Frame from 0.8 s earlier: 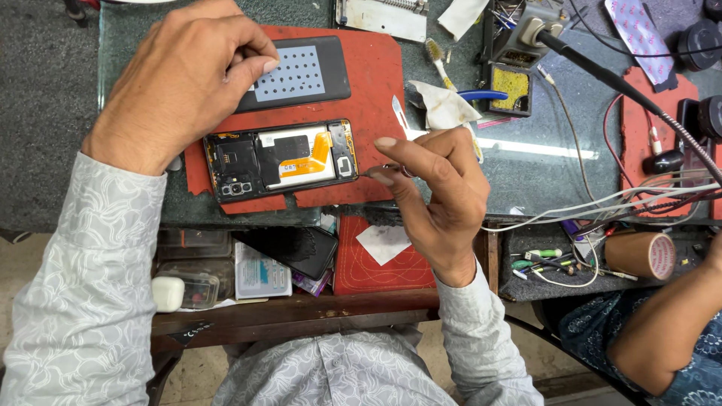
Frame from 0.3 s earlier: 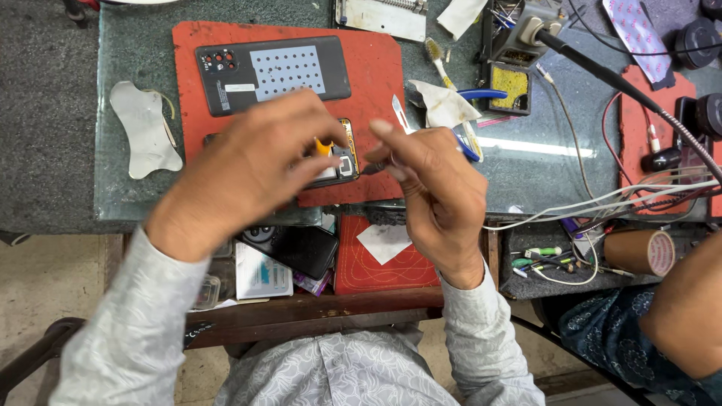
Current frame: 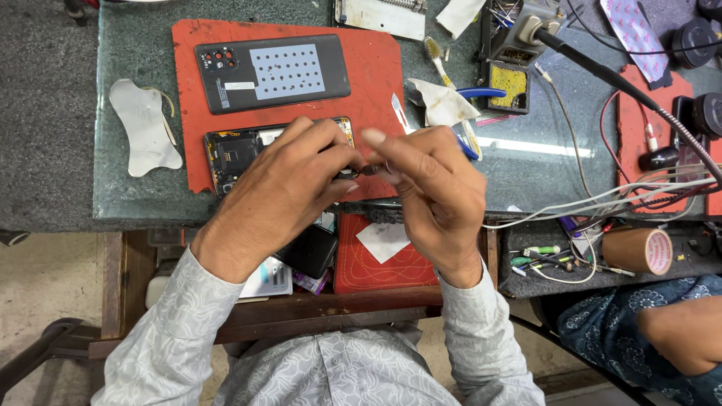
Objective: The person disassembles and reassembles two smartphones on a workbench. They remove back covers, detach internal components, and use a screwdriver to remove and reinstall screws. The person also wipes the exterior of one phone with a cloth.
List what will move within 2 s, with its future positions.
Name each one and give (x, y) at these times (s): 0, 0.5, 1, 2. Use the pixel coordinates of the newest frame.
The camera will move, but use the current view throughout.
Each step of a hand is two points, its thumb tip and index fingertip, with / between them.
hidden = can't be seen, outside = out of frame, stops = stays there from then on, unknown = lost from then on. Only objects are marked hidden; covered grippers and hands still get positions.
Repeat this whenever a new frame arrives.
small precision screwdriver: (379, 168) (373, 168) (390, 160) (426, 141)
left hand: (355, 193)/(360, 160) (355, 190)/(348, 166) (354, 188)/(351, 167) (339, 169)/(342, 168)
right hand: (381, 162)/(370, 127) (390, 171)/(377, 136) (387, 164)/(410, 113) (416, 145)/(462, 109)

